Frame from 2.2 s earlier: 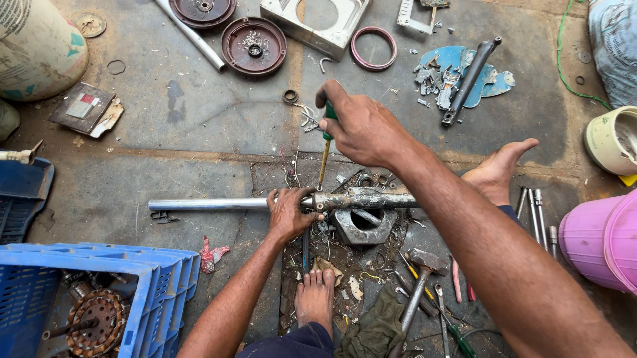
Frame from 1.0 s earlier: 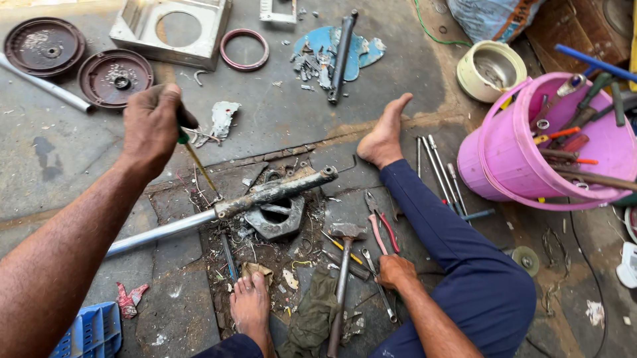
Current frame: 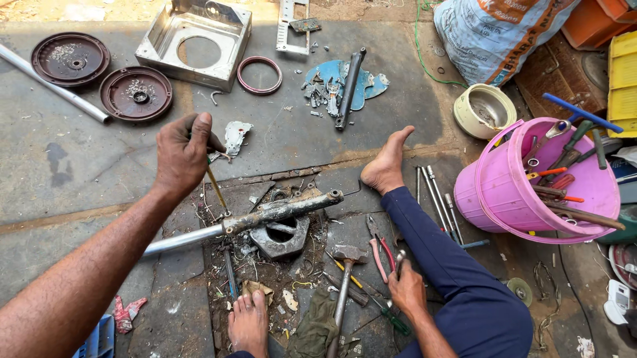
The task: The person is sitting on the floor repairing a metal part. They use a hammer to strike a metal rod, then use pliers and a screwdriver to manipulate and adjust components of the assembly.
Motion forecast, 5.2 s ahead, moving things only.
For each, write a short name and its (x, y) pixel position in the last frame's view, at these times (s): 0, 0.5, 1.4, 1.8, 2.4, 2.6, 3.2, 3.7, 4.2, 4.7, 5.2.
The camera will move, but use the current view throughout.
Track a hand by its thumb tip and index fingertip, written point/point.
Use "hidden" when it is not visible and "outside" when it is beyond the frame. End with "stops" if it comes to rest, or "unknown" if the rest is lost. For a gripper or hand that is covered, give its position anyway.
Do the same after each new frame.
green-handled screwdriver with yellow shaft: (209, 171) (212, 189) hidden hidden hidden hidden hidden hidden hidden (215, 212) (201, 200)
steel ring spanner: (396, 275) (336, 202) (389, 169) (375, 165) (378, 171) (376, 171) (369, 167) (361, 162) (359, 160) (364, 161) (365, 164)
left hand: (209, 114)/(215, 141) (211, 136)/(221, 155) (244, 243)/(231, 249) (248, 246)/(235, 252) (247, 239)/(231, 245) (248, 240)/(232, 247) (248, 243)/(232, 250) (241, 229)/(228, 237) (235, 232)/(222, 244) (209, 201)/(211, 206) (183, 178)/(184, 188)
right hand: (390, 272)/(399, 269) (330, 205)/(337, 198) (393, 165)/(396, 166) (387, 160)/(386, 160) (395, 159)/(396, 157) (389, 157)/(393, 159) (374, 154)/(382, 157) (363, 153)/(364, 150) (368, 159)/(357, 147) (362, 136)/(363, 117) (361, 143)/(369, 114)

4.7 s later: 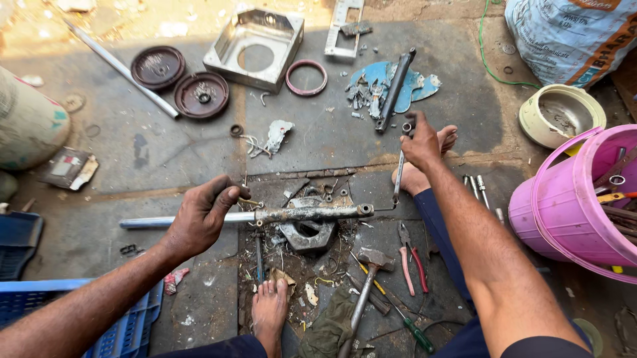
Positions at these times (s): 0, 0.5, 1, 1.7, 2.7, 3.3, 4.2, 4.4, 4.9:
green-handled screwdriver with yellow shaft: (242, 200) (236, 189) (242, 189) (240, 201) (237, 192) (225, 183) stops
steel ring spanner: (401, 165) (395, 166) (407, 163) (411, 169) (404, 158) (406, 154) (401, 153) stops
left hand: (236, 189)/(241, 194) (221, 168)/(223, 177) (247, 170)/(240, 175) (242, 178)/(234, 182) (238, 169)/(232, 171) (221, 164)/(217, 170) (214, 171)/(213, 176) stops
right hand: (405, 139)/(408, 119) (403, 147)/(413, 116) (410, 150)/(417, 119) (417, 143)/(418, 126) (412, 139)/(411, 125) (408, 130)/(401, 121) (394, 112)/(388, 119) stops

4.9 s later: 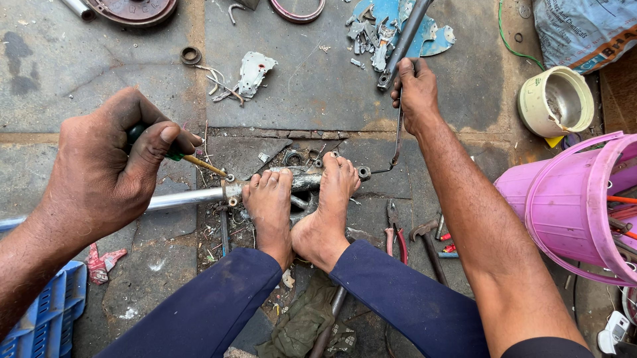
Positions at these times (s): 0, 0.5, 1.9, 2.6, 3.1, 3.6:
green-handled screwdriver with yellow shaft: (184, 156) (184, 157) (175, 130) (171, 103) (172, 103) (178, 88)
steel ring spanner: (400, 119) (399, 119) (392, 126) (384, 128) (391, 127) (392, 135)
L-shaped Allen key: (384, 171) (386, 172) (385, 174) (384, 174) (384, 176) (388, 184)
left hand: (170, 127)/(167, 138) (168, 128)/(165, 137) (147, 64)/(147, 94) (120, 6)/(116, 9) (122, 2)/(133, 31) (152, 30)/(152, 38)
right hand: (404, 63)/(398, 69) (399, 65)/(396, 72) (386, 76)/(384, 84) (372, 79)/(373, 87) (385, 77)/(383, 81) (388, 86)/(384, 95)

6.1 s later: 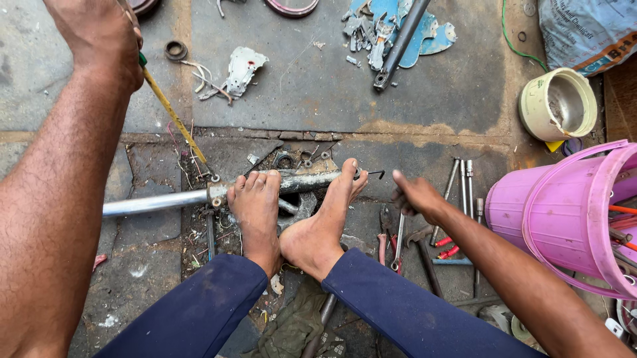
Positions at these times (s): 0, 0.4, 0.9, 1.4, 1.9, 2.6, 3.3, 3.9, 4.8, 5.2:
green-handled screwdriver with yellow shaft: hidden (151, 83) (151, 84) (151, 83) (157, 86) (121, 57) hidden (374, 202) (435, 285) (435, 285)
metal fork shock absorber with chrome tube: (216, 195) (216, 195) (216, 195) (216, 195) (216, 195) (216, 195) (216, 195) (216, 195) (214, 181) (208, 182)
L-shaped Allen key: (377, 173) (374, 173) (374, 173) (376, 172) (374, 173) (376, 164) (376, 164) (376, 164) (376, 164) (388, 157)
right hand: (393, 180)/(396, 204) (377, 166)/(379, 174) (380, 171)/(383, 156) (381, 180)/(390, 173) (379, 178)/(382, 173) (406, 184)/(404, 160) (487, 309)/(480, 248) (382, 291)/(363, 257) (377, 246)/(393, 244) (354, 234)/(369, 225)

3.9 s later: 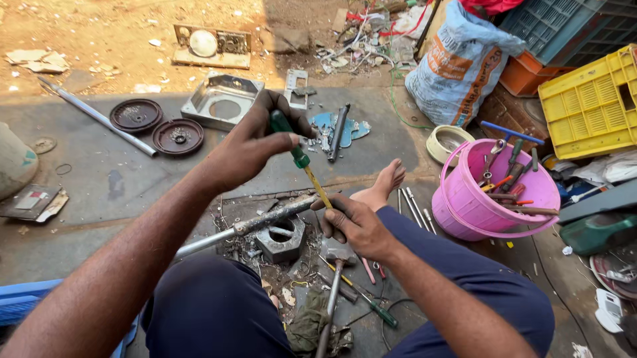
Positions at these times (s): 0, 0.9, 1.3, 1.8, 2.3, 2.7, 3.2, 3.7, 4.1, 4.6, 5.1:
green-handled screwdriver with yellow shaft: (303, 162) (385, 251) stops
metal fork shock absorber with chrome tube: (241, 229) (236, 246) (233, 242) (235, 161) (268, 196) (288, 220) (290, 220) (289, 230) (291, 230) (292, 225) (297, 224)
L-shaped Allen key: (335, 197) (335, 197) (341, 192) (336, 53) (399, 148) (429, 219) (456, 219) (466, 258) (500, 263) (514, 249) (494, 231)
left hand: (291, 148)/(285, 122) (280, 242)/(266, 225) (272, 231)/(268, 219) (272, 156)/(262, 128) (307, 193)/(303, 180) (324, 229)/(320, 214) (343, 243)/(334, 223) (352, 262)/(333, 240) (356, 263)/(342, 239) (358, 256)/(342, 233) (362, 250)/(347, 232)
right hand: (329, 219)/(320, 213) (372, 282)/(385, 277) (348, 273)/(359, 264) (354, 252)/(359, 243) (416, 203)/(406, 181) (422, 198)/(431, 185) (456, 225)/(441, 203) (495, 236)/(470, 219) (512, 257)/(501, 242) (534, 259)/(508, 236) (517, 213)/(498, 200)

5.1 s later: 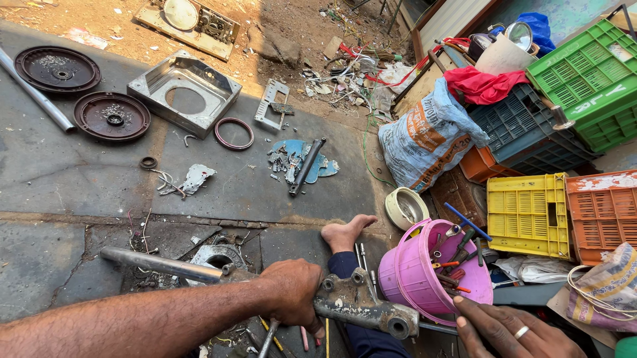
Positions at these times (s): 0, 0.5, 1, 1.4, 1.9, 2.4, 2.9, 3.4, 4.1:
L-shaped Allen key: (445, 330) (448, 324) (451, 322) (445, 318) (452, 321) (426, 312) (408, 302) (407, 310) (434, 314)
left hand: (317, 340)/(302, 307) (320, 332)/(307, 297) (319, 332)/(309, 296) (315, 331)/(305, 295) (321, 330)/(308, 296) (312, 328)/(298, 292) (298, 319)/(283, 285) (300, 322)/(285, 286) (301, 324)/(290, 285)
right hand: (482, 333)/(468, 315) (468, 328)/(464, 308) (473, 340)/(464, 319) (483, 323)/(470, 306) (474, 319)/(469, 294) (455, 338)/(443, 317) (432, 327)/(424, 294) (427, 317)/(431, 320) (442, 355)/(435, 300)

